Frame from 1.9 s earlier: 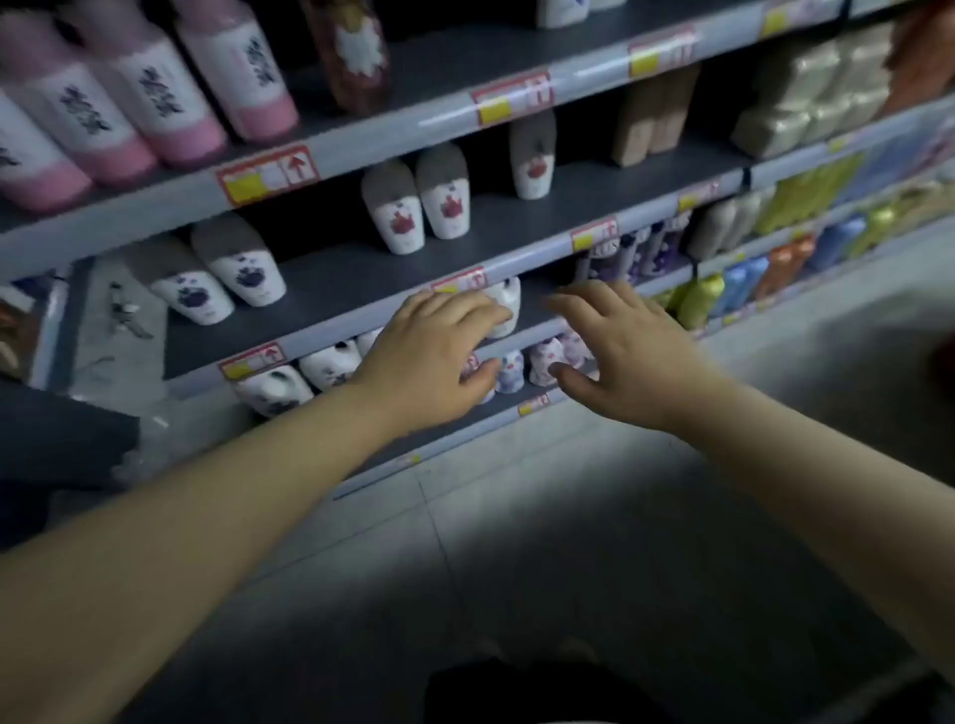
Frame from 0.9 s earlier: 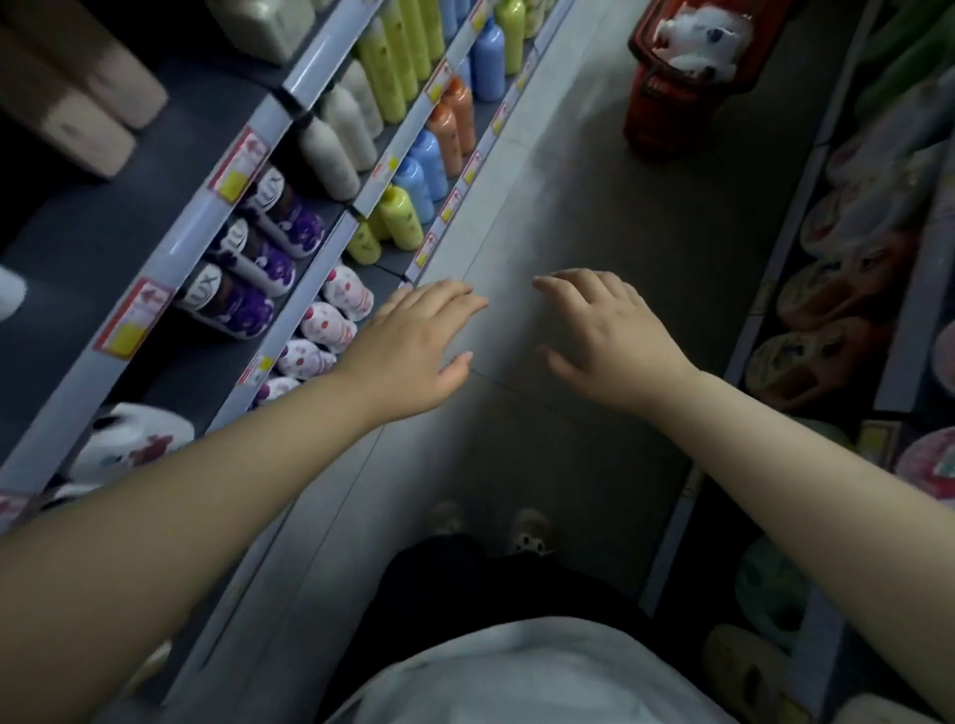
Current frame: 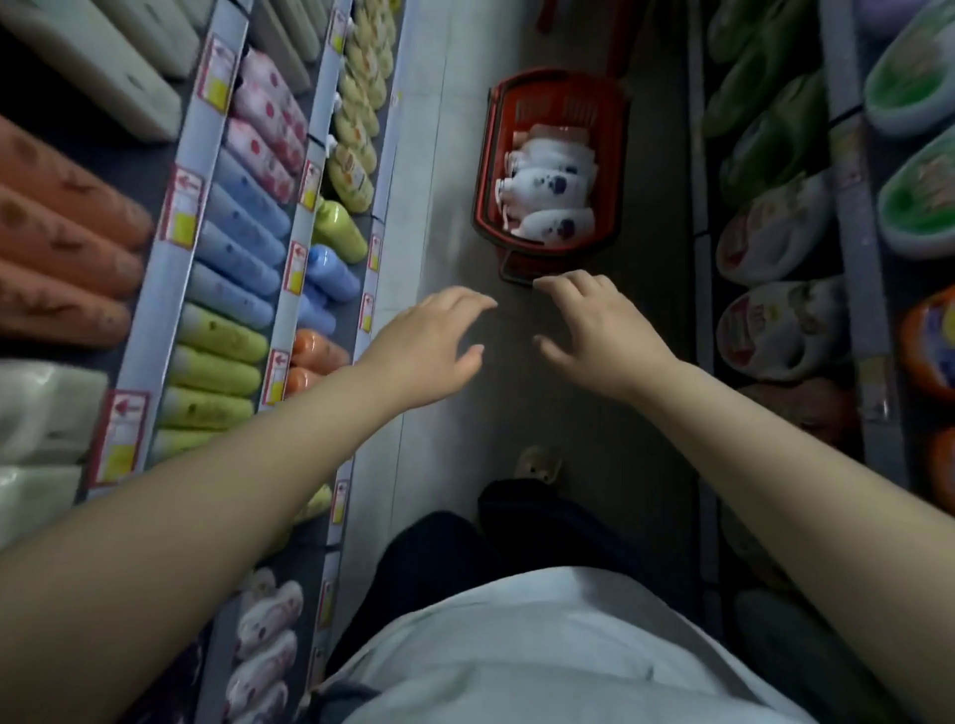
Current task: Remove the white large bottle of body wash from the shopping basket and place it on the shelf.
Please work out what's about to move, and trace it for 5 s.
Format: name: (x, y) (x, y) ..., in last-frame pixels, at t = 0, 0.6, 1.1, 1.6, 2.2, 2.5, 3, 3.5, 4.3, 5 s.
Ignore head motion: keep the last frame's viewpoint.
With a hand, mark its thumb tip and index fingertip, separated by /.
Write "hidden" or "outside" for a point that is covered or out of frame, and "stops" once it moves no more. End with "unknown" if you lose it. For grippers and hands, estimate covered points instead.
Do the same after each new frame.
red shopping basket: (552, 167) (552, 167) (552, 167) (549, 176) (551, 171) (562, 107) (555, 106) (549, 253) (510, 506) outside
left hand: (480, 347)/(487, 304) (526, 106)/(534, 87) (541, 88)/(538, 76) (505, 145)/(481, 118) (498, 143)/(487, 133) (494, 44)/(482, 35) (467, 2)/(446, 2) (455, 186)/(433, 184) (391, 490)/(362, 476) outside
right hand: (534, 337)/(539, 276) (563, 95)/(575, 71) (593, 99)/(607, 87) (600, 164)/(622, 164) (607, 164)/(619, 172) (638, 71)/(647, 84) (662, 32)/(667, 66) (659, 195)/(676, 219) (628, 497)/(647, 502) outside

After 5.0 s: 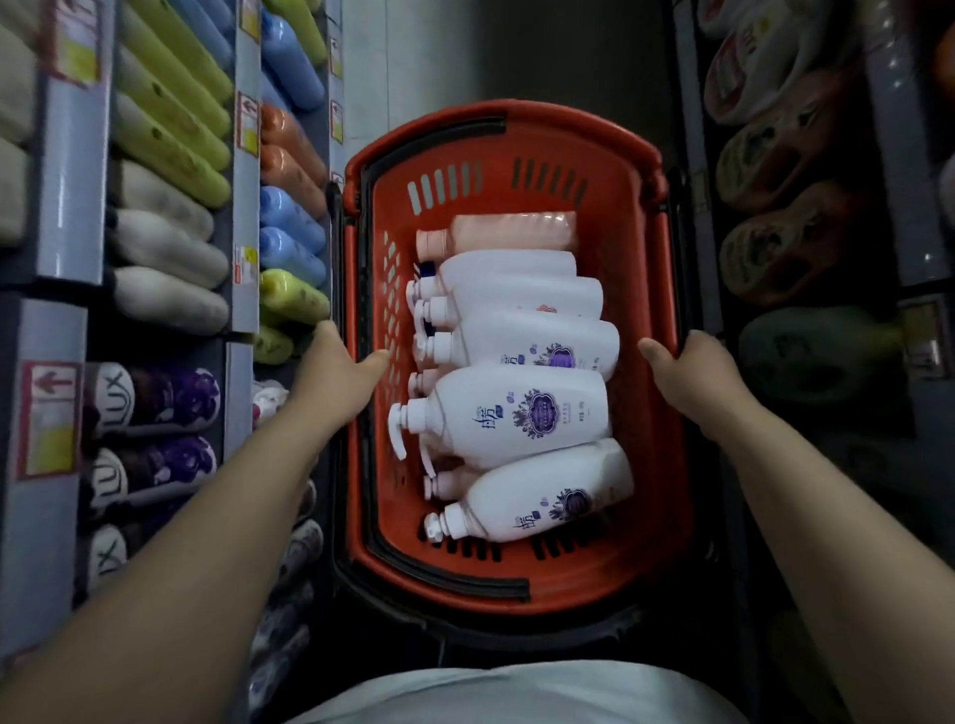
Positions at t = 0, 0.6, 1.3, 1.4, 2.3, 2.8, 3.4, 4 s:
red shopping basket: (515, 363) (482, 585) outside outside outside outside outside outside
white pump bottle with purple label: (512, 413) (512, 413) (512, 413) (512, 413) (512, 413) (512, 413) (512, 413) outside
left hand: (385, 342)/(350, 330) (364, 554)/(332, 548) outside outside outside outside outside outside
right hand: (644, 330)/(663, 344) (609, 557)/(629, 561) outside outside outside outside outside outside

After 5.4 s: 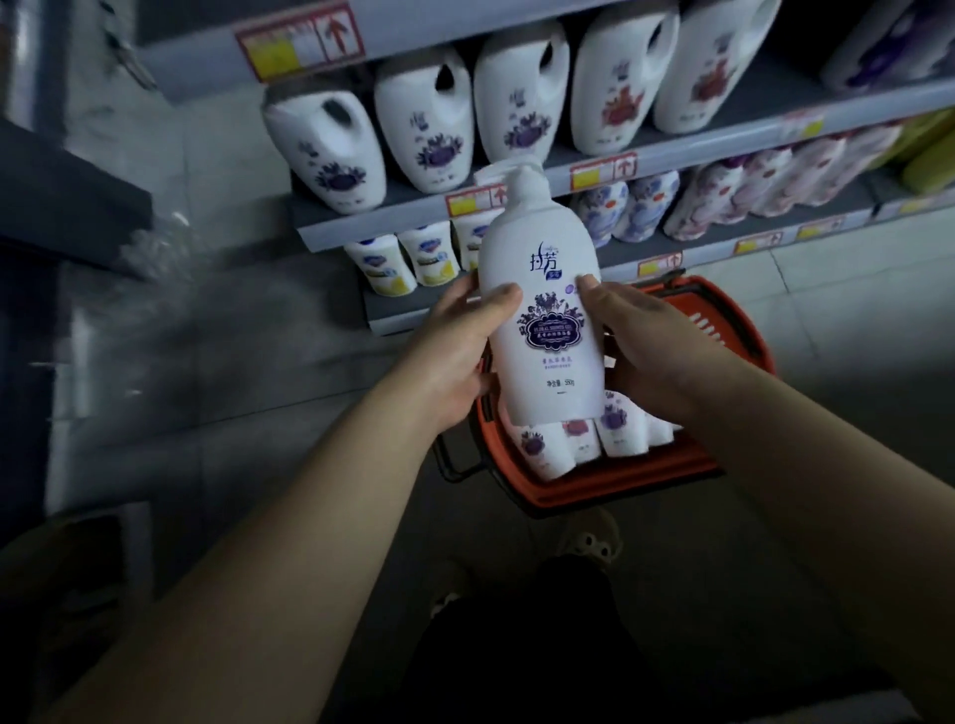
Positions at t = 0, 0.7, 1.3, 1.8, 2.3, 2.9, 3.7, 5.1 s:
white pump bottle with purple label: (542, 306) (491, 15) outside outside outside outside stops
white pump bottle with purple label: (540, 445) (540, 445) (540, 445) (540, 445) (540, 445) (540, 445) (532, 427) (560, 264)
left hand: (519, 292)/(514, 275) outside outside outside outside (405, 169)/(372, 133) (517, 381)/(516, 389) (539, 246)/(537, 237)
right hand: (576, 275)/(549, 295) outside outside outside outside (421, 165)/(423, 126) (528, 406)/(541, 393) (556, 234)/(552, 241)

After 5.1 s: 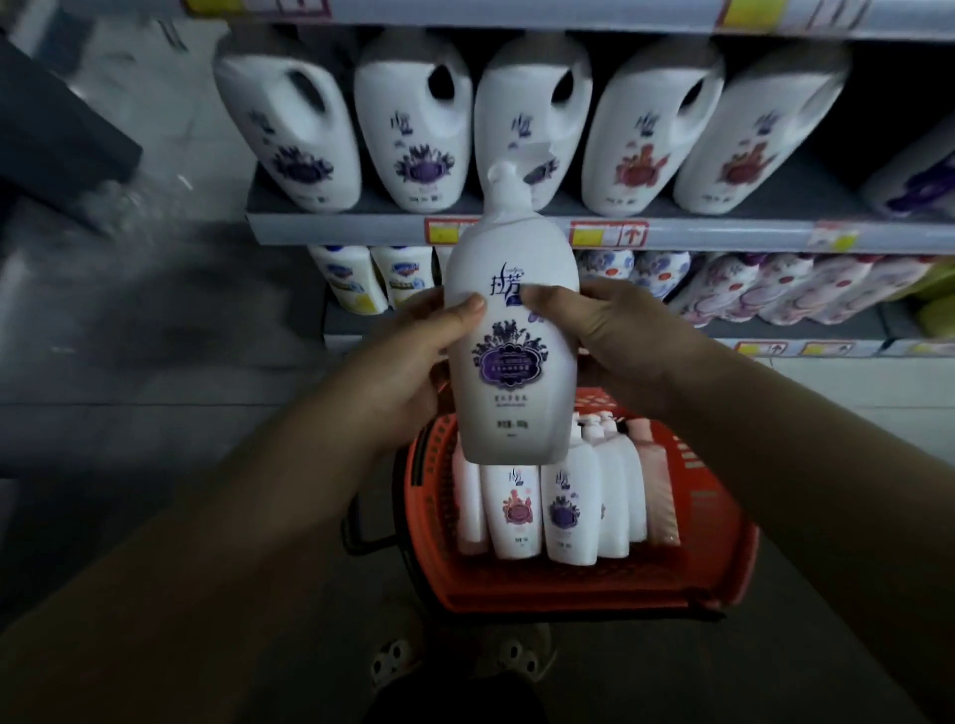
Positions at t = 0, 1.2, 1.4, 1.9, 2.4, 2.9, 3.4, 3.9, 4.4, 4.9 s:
white pump bottle with purple label: (510, 331) outside outside outside outside stops
white pump bottle with purple label: (571, 500) (571, 500) (571, 500) (571, 500) (571, 500) (571, 500) (568, 488) (566, 484) (595, 446) (668, 262)
left hand: (490, 302)/(494, 290) outside outside outside outside (587, 301)/(561, 263) (552, 449)/(557, 431) (556, 462)/(556, 447) (579, 429)/(581, 405) (643, 223)/(623, 202)
right hand: (515, 291)/(513, 299) outside outside outside outside (621, 302)/(624, 268) (584, 461)/(594, 457) (556, 478)/(573, 457) (600, 441)/(594, 421) (684, 234)/(663, 216)

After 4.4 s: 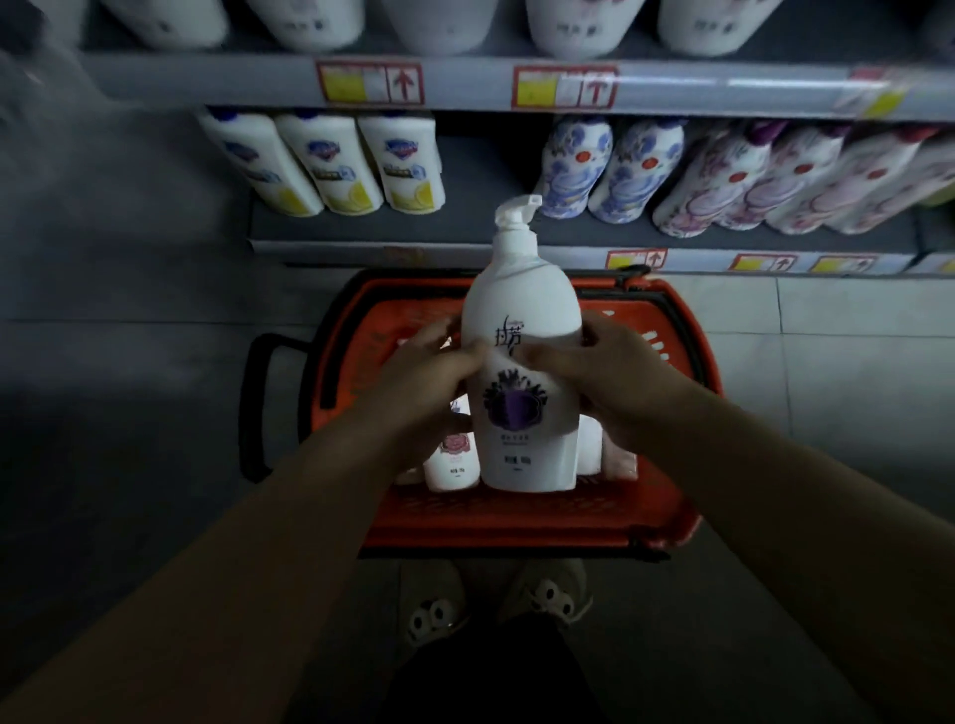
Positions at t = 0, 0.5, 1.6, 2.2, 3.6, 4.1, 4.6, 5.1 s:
white pump bottle with purple label: (522, 366) (573, 3) hidden outside stops
white pump bottle with orange-red label: (589, 445) (589, 445) (589, 445) (589, 445) (548, 420) (567, 381) (669, 241) outside
left hand: (490, 341)/(499, 311) outside unknown
right hand: (509, 356)/(513, 332) outside unknown

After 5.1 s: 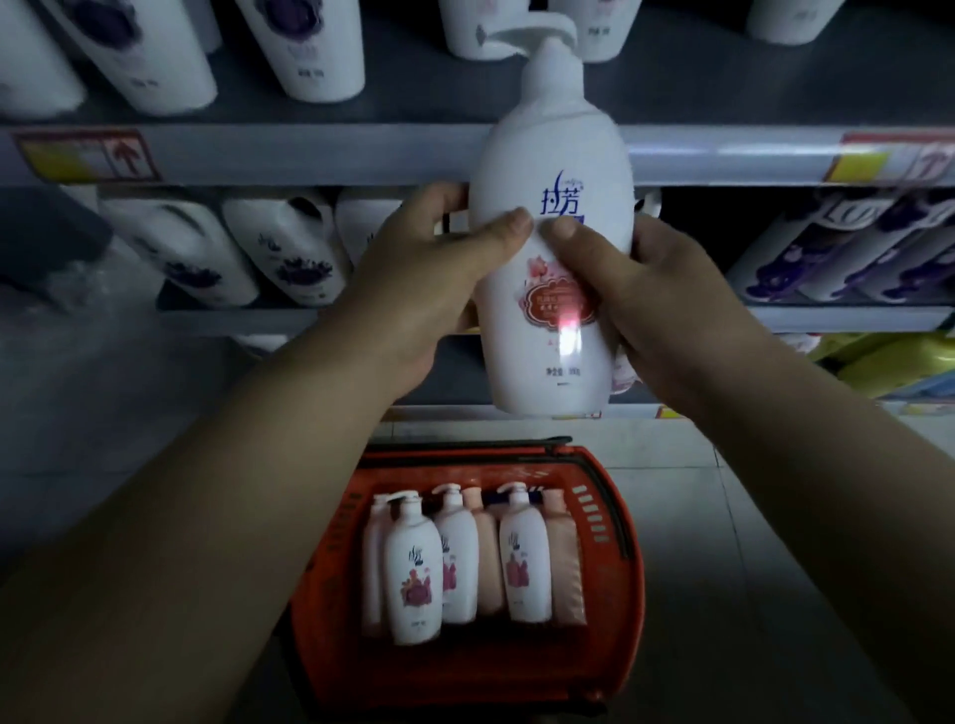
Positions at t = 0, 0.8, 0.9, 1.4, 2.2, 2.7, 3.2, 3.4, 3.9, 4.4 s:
white pump bottle with orange-red label: (552, 246) outside outside outside hidden hidden hidden hidden hidden hidden
white pump bottle with pink label: (413, 575) (413, 575) (413, 575) (413, 575) (413, 575) (424, 560) (426, 557) (429, 559) (466, 509) (531, 391)
left hand: (524, 213)/(506, 193) outside outside (456, 11)/outside (435, 448)/(425, 404) (408, 525)/(413, 511) (426, 539)/(393, 513) (414, 562)/(412, 541) (430, 511)/(438, 509) (516, 367)/(510, 363)
right hand: (544, 221)/(544, 229) outside outside outside (475, 463)/(506, 424) (432, 531)/(454, 525) (424, 545)/(424, 546) (427, 549)/(426, 544) (460, 517)/(445, 521) (563, 391)/(529, 397)

